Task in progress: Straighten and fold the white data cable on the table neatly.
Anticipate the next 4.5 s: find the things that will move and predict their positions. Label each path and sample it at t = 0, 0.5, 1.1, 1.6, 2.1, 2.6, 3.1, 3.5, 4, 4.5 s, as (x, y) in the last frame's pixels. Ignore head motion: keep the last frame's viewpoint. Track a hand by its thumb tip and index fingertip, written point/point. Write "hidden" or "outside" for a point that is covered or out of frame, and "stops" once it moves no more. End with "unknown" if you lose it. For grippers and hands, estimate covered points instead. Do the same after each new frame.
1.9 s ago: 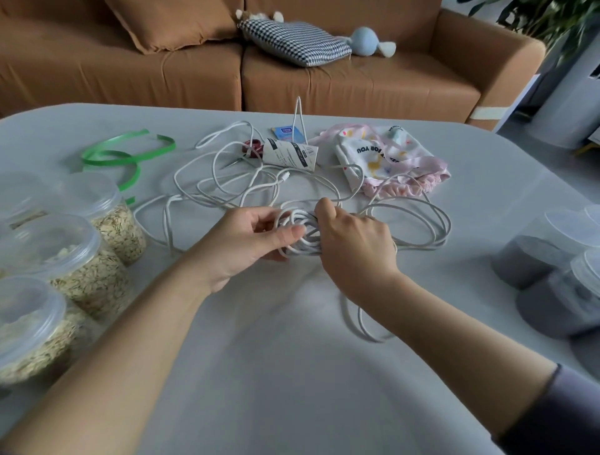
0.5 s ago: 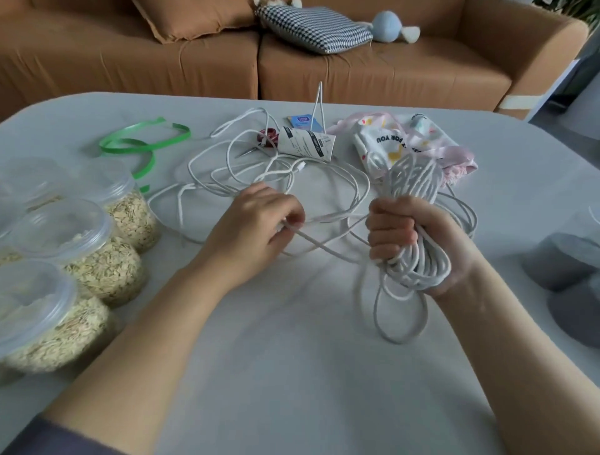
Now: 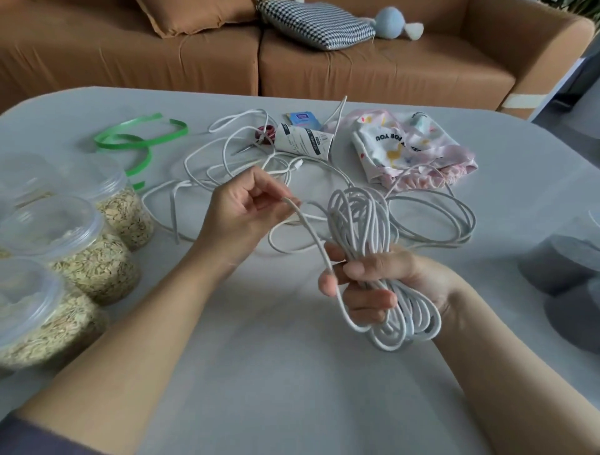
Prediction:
white data cable (coiled bundle): (377, 265) (419, 223) (405, 223) (389, 252) (377, 261) (412, 223) (418, 217) (405, 221) (402, 223) (396, 252)
left hand: (295, 205)/(284, 199) (258, 172)/(257, 189) (328, 253)/(311, 253) (282, 208)/(285, 208) (285, 192)/(285, 198) (280, 188)/(274, 204) (269, 184)/(276, 197) (306, 214)/(296, 223) (328, 246)/(316, 249) (283, 213)/(284, 214)
right hand: (346, 278)/(337, 258) (386, 210)/(403, 223) (382, 219)/(382, 208) (362, 260)/(344, 238) (346, 271)/(329, 258) (376, 228)/(383, 232) (390, 212)/(401, 208) (378, 219)/(374, 212) (375, 217)/(365, 187) (366, 248)/(354, 236)

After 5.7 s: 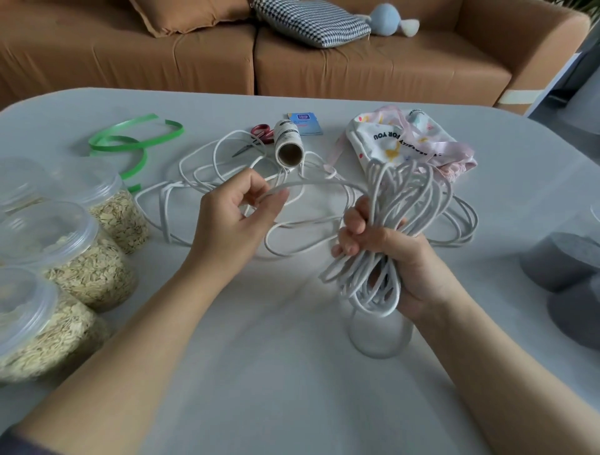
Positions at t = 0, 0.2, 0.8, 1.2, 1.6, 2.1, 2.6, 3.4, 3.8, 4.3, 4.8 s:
white data cable (coiled bundle): (390, 235) (413, 221) (390, 230) (401, 224) (405, 246) (370, 269) (406, 225) (396, 227) (410, 215) (410, 213) (397, 223)
left hand: (285, 189)/(271, 206) (274, 186)/(265, 202) (311, 218)/(305, 225) (324, 242)/(316, 246) (277, 204)/(283, 204) (291, 202)/(280, 210) (277, 191)/(272, 202) (314, 239)/(327, 234) (322, 274)/(339, 261) (306, 210)/(313, 228) (317, 226)/(317, 239)
right hand: (355, 243)/(364, 224) (376, 227)/(392, 209) (358, 229)/(359, 220) (372, 206)/(362, 183) (363, 235)/(364, 222) (343, 282)/(333, 262) (383, 216)/(386, 215) (366, 223)/(368, 221) (381, 204)/(373, 186) (376, 205)/(365, 201) (362, 221)/(359, 209)

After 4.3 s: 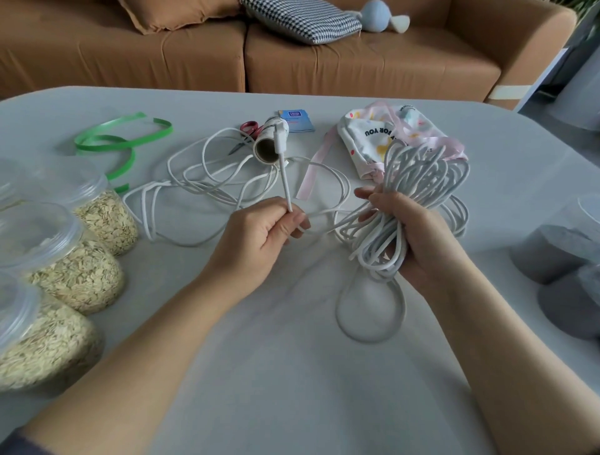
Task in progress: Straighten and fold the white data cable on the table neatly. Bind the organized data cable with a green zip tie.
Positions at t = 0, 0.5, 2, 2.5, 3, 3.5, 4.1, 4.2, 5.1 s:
white data cable (coiled bundle): (401, 208) (388, 218) (322, 182) (331, 184) (376, 199) (321, 225) (313, 237) (312, 240) (360, 208)
green zip tie: (122, 142) (122, 142) (122, 142) (190, 93) (273, 111) (257, 134) (257, 208) (262, 213) (408, 186)
left hand: (297, 207)/(305, 225) (308, 223)/(309, 237) (175, 151)/(143, 125) (193, 79)/(202, 70) (276, 146)/(280, 154) (262, 175)/(268, 182) (282, 185)/(283, 202) (288, 188)/(289, 205) (303, 202)/(302, 192)
right hand: (367, 201)/(356, 197) (353, 217)/(350, 205) (292, 178)/(297, 177) (301, 178)/(301, 168) (345, 198)/(347, 194) (343, 236)/(335, 217) (337, 256)/(308, 195) (334, 256)/(303, 197) (336, 224)/(338, 208)

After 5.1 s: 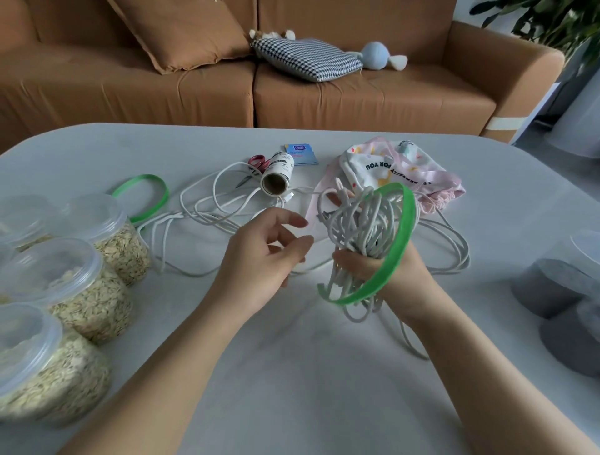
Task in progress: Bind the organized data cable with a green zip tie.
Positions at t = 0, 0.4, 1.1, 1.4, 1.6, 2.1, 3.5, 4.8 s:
white data cable (coiled bundle): (361, 244) (365, 256) (373, 254) (362, 256) (358, 253) (354, 251) (343, 235) (352, 235)
green zip tie: (403, 230) (414, 230) (408, 221) (358, 223) (358, 225) (353, 223) (322, 133) (290, 150)
left hand: (307, 237)/(306, 228) (313, 236)/(316, 219) (322, 253)/(324, 250) (321, 254)/(323, 253) (321, 249)/(321, 249) (322, 245)/(325, 241) (269, 191)/(248, 228) (241, 218)/(256, 221)
right hand: (338, 258)/(339, 243) (340, 270)/(326, 234) (350, 262)/(321, 217) (334, 266)/(327, 246) (329, 264)/(326, 251) (321, 250)/(330, 252) (351, 249)/(349, 220) (368, 232)/(353, 210)

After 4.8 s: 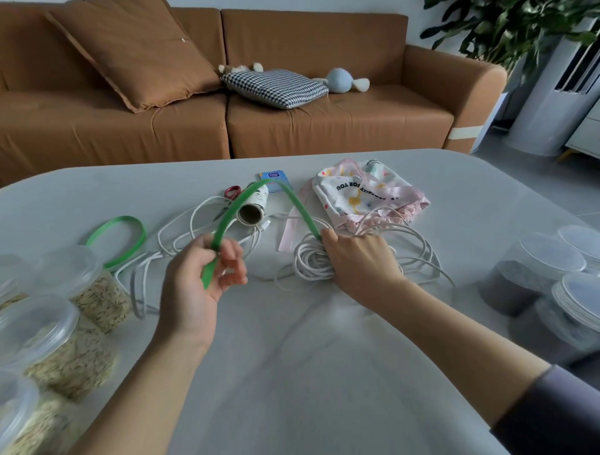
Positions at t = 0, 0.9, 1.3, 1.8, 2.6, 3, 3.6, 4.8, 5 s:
white data cable (coiled bundle): (328, 256) (298, 245) (311, 247) (344, 270) (348, 291) (342, 301) (319, 296) (313, 274) (318, 282)
green zip tie: (258, 186) (287, 261) (308, 248) (324, 258) (337, 269) (332, 278) (316, 273) (308, 261) (313, 266)
left hand: (217, 255)/(230, 258) (288, 269)/(288, 292) (296, 265)/(289, 292) (290, 270)/(292, 291) (305, 278)/(299, 309) (305, 281)/(302, 297) (291, 269)/(287, 273) (292, 268)/(288, 283) (297, 272)/(292, 287)
right hand: (343, 252)/(326, 233) (319, 253)/(301, 198) (315, 250)/(320, 238) (318, 272)/(324, 269) (322, 286)/(320, 292) (315, 285)/(312, 305) (306, 289)/(297, 296) (309, 277)/(307, 295) (294, 304)/(298, 307)

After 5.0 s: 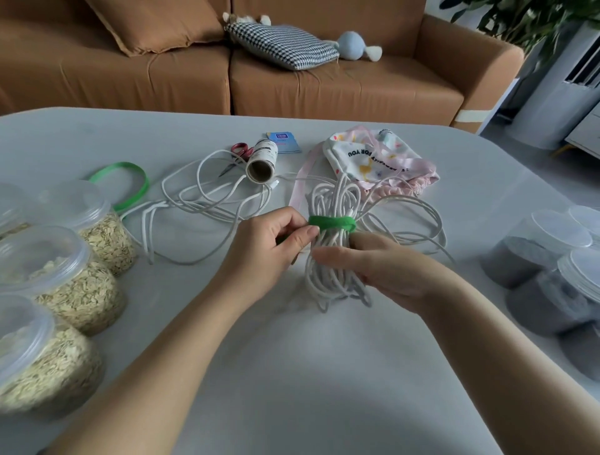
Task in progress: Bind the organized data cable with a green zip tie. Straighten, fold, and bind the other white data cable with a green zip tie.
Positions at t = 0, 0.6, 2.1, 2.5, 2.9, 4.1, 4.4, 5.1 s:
white data cable (coiled bundle): (335, 239) (337, 249) (316, 237) (321, 231) (324, 230) (323, 141) (309, 149) (309, 149)
green zip tie: (331, 223) (329, 222) (306, 211) (309, 212) (310, 208) (323, 123) (306, 131) (306, 131)
white data cable (loose): (219, 198) (219, 198) (219, 198) (219, 198) (219, 198) (241, 207) (246, 207) (269, 210)
left hand: (313, 228)/(307, 243) (306, 230)/(304, 251) (292, 218)/(282, 234) (285, 216)/(282, 227) (284, 212)/(285, 220) (268, 235)/(268, 235) (273, 235)/(273, 235) (280, 246)/(281, 249)
right hand: (311, 257)/(312, 262) (330, 251)/(301, 268) (321, 243)/(308, 242) (340, 240)/(306, 246) (338, 236)/(310, 240) (315, 131)/(325, 128) (333, 152)/(331, 141) (388, 245)/(385, 244)

